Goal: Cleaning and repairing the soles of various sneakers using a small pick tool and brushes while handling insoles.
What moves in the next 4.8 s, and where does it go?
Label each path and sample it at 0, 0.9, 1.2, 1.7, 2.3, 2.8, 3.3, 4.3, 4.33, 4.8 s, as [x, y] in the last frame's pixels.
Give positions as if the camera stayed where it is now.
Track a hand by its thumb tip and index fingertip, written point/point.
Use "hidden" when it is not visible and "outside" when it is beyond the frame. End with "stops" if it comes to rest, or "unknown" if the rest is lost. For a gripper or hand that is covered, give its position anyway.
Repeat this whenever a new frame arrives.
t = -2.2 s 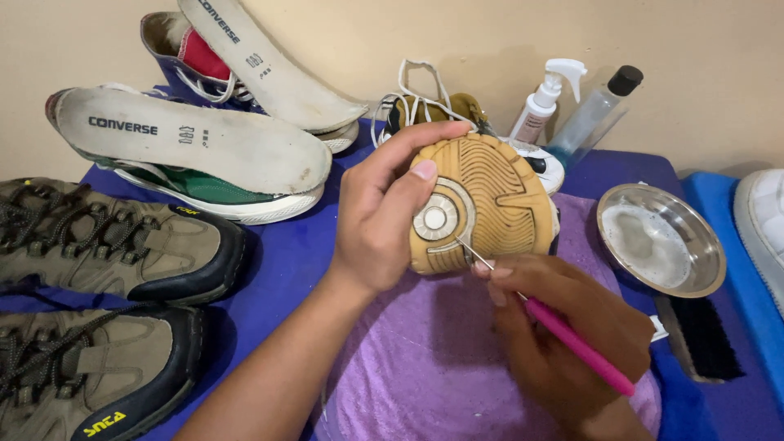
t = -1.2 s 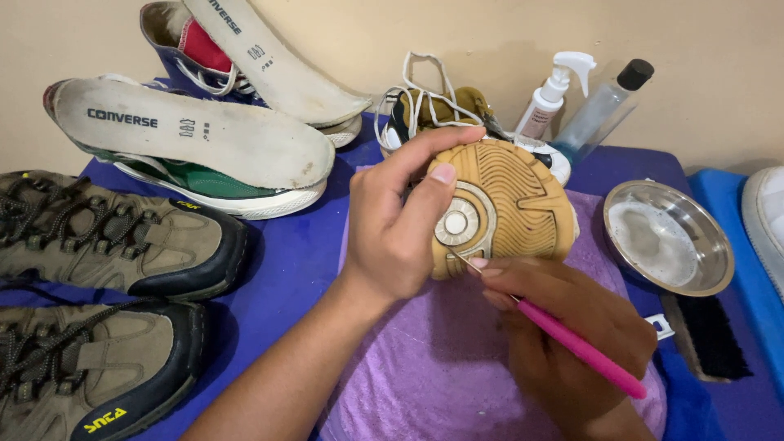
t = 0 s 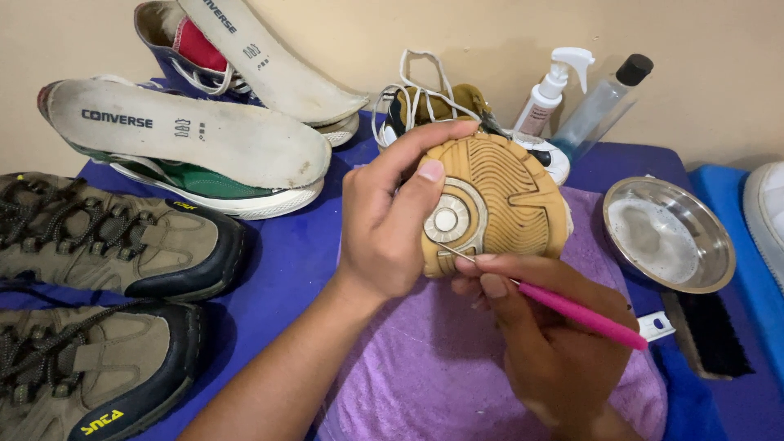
white sneaker with tan sole: [492, 205] [491, 202] [493, 206] [500, 215] [506, 218] [505, 215] [481, 199] [484, 202] [485, 202] [500, 214]
pink-handled pick tool: [551, 300] [547, 300] [555, 301] [559, 297] [568, 306] [576, 301] [487, 348] [495, 337] [497, 349] [673, 275]
left hand: [436, 165]/[468, 130] [432, 163]/[469, 132] [437, 168]/[472, 133] [444, 179]/[481, 138] [452, 185]/[489, 143] [451, 182]/[486, 137] [420, 165]/[460, 123] [425, 168]/[464, 128] [427, 168]/[465, 128] [450, 175]/[482, 140]
right hand: [490, 269]/[483, 261] [568, 300]/[491, 282] [584, 294]/[502, 281] [586, 271]/[508, 291] [616, 273]/[519, 304] [635, 263]/[530, 299] [447, 359]/[448, 364] [476, 372]/[461, 361] [482, 390]/[463, 376] [643, 313]/[582, 290]

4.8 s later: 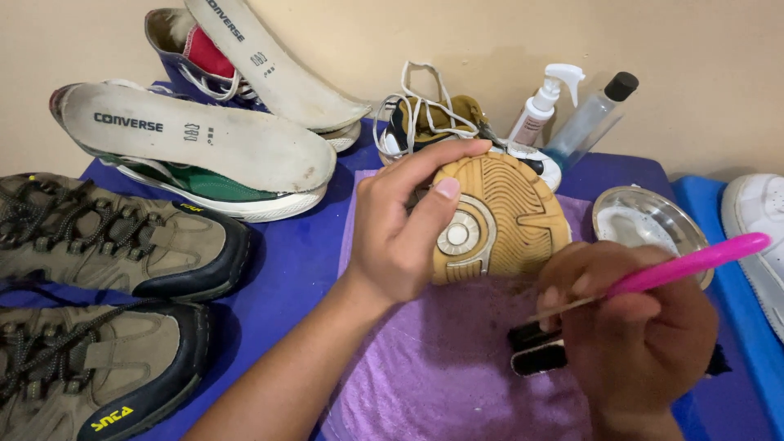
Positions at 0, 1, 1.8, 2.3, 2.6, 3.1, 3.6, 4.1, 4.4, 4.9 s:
white sneaker with tan sole: [499, 219] [508, 227] [511, 228] stops
pink-handled pick tool: [655, 276] [634, 303] [624, 309] [626, 309] [623, 308] [634, 303] [640, 303] [639, 300] [643, 298] [624, 296]
left hand: [453, 182]/[482, 150] [468, 190]/[499, 161] [472, 193]/[503, 163] stops
right hand: [628, 310]/[574, 290] [541, 251]/[569, 270] [539, 260]/[565, 276] [540, 256]/[558, 273] [538, 259]/[559, 274] [538, 257]/[565, 274] [548, 252]/[567, 276] [544, 254]/[566, 274] [553, 247]/[574, 267] [530, 252]/[546, 270]

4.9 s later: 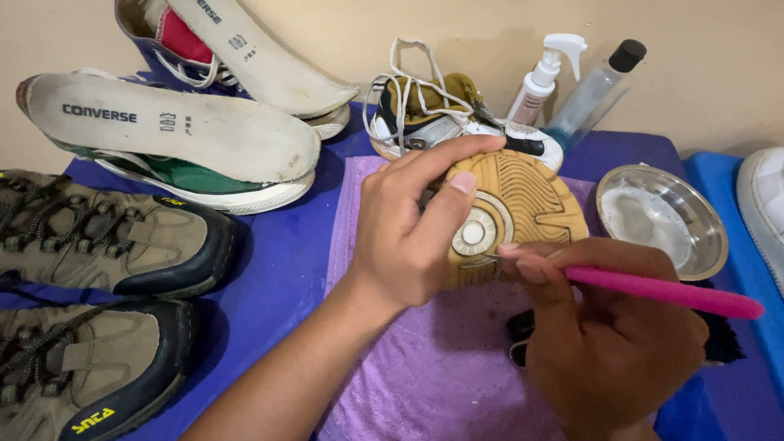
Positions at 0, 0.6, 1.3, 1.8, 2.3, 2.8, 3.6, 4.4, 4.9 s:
white sneaker with tan sole: [508, 217] [508, 214] [508, 214] [509, 213] [511, 213] [511, 214] [510, 215] [422, 164] [422, 163]
pink-handled pick tool: [630, 283] [619, 289] [606, 301] [612, 301] [591, 312] [587, 321] [613, 320] [463, 364] [527, 305]
left hand: [465, 178]/[499, 145] [462, 176]/[496, 143] [459, 173]/[493, 142] [458, 173]/[492, 141] [461, 175]/[495, 144] [463, 178]/[497, 145] [465, 177]/[498, 145] [354, 114]/[389, 87] [348, 124]/[384, 87]
right hand: [527, 238]/[544, 257] [522, 242]/[547, 261] [514, 253]/[537, 268] [519, 257]/[542, 268] [507, 265]/[524, 268] [511, 269]/[519, 280] [528, 263]/[536, 269] [467, 357]/[451, 365] [471, 296]/[451, 286]

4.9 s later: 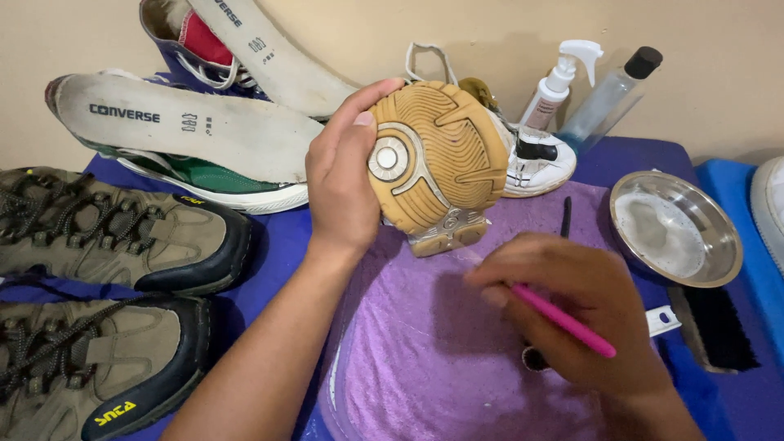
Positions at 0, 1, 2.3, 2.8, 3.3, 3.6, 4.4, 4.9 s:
white sneaker with tan sole: [436, 165] [512, 160] [523, 201] [528, 205] [503, 203] [487, 206] [506, 201] [490, 214]
pink-handled pick tool: [541, 306] [599, 250] [605, 296] [620, 288] [605, 166] [569, 130] [597, 204] [583, 145]
left hand: [365, 127]/[400, 90] [507, 223]/[487, 98] [508, 255]/[521, 157] [514, 258]/[529, 159] [515, 256]/[522, 155] [513, 255]/[514, 160] [513, 255]/[518, 152] [517, 259]/[528, 158]
right hand: [486, 297]/[466, 287] [570, 235]/[558, 185] [550, 258]/[547, 255] [561, 250]/[561, 246] [525, 178]/[535, 183] [505, 154]/[509, 174] [521, 192]/[521, 202] [513, 168]/[519, 174]

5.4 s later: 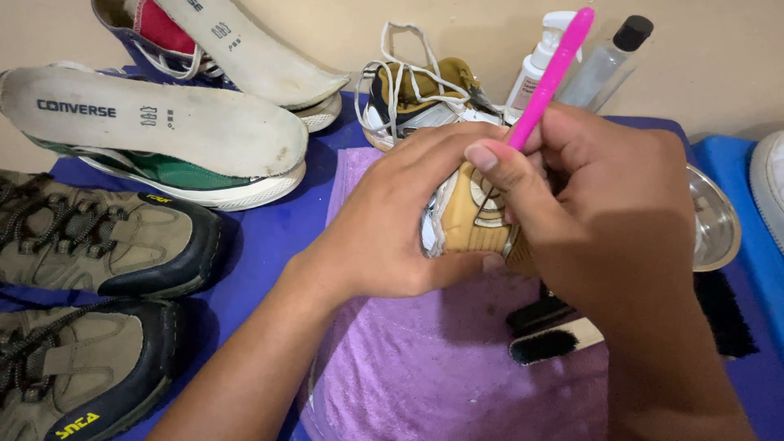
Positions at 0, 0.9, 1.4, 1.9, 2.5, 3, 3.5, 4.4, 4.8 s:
white sneaker with tan sole: [473, 211] [482, 208] [488, 196] [480, 170] [487, 180] [497, 180] [500, 180] stops
pink-handled pick tool: [533, 110] [552, 106] [616, 114] [439, 350] [662, 274] [580, 298] [577, 297] [606, 286] [621, 282]
left hand: [506, 259]/[509, 143] [509, 261]/[512, 144] [494, 249]/[500, 138] [468, 217]/[462, 111] [475, 228]/[471, 120] [484, 242]/[482, 133] [487, 244]/[486, 135] stops
right hand: [487, 145]/[508, 186] [500, 134]/[513, 132] [525, 149]/[561, 130] [429, 399]/[458, 376] [583, 268]/[568, 266] [527, 271]/[525, 257] [531, 262]/[529, 249] [553, 244]/[539, 237] [572, 246]/[564, 238]

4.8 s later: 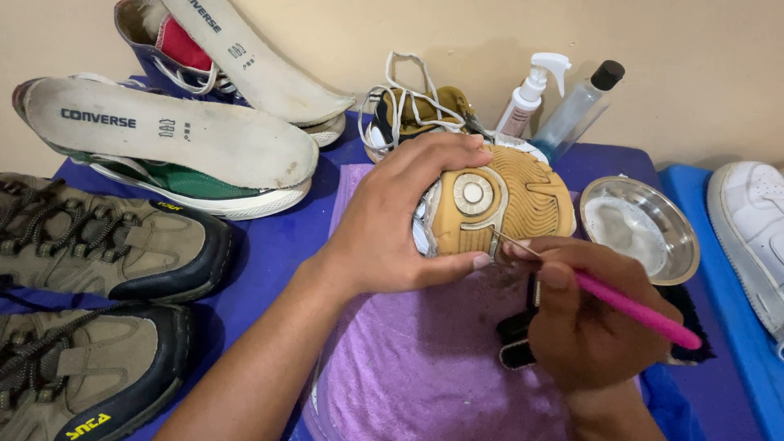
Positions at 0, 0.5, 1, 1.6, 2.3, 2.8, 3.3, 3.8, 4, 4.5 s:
white sneaker with tan sole: [500, 202] [501, 205] [504, 207] [505, 209] [505, 208] [507, 209] [508, 217] [505, 221] [500, 222] [499, 229]
pink-handled pick tool: [600, 290] [603, 277] [584, 280] [576, 287] [576, 287] [593, 260] [594, 245] [575, 259] [577, 251] [567, 236]
left hand: [486, 257]/[488, 161] [489, 264]/[493, 166] [488, 265]/[495, 169] [489, 265]/[496, 171] [491, 263]/[498, 171] [494, 266]/[502, 175] [477, 237]/[507, 175] [465, 221]/[506, 173] [463, 222]/[504, 174] [461, 220]/[505, 180]
right hand: [559, 258]/[552, 252] [559, 247]/[549, 244] [540, 251]/[532, 248] [529, 257]/[523, 253] [532, 258]/[524, 254] [550, 232]/[536, 243] [542, 235]/[539, 229] [623, 249]/[532, 237] [615, 228]/[560, 231] [604, 206]/[587, 237]

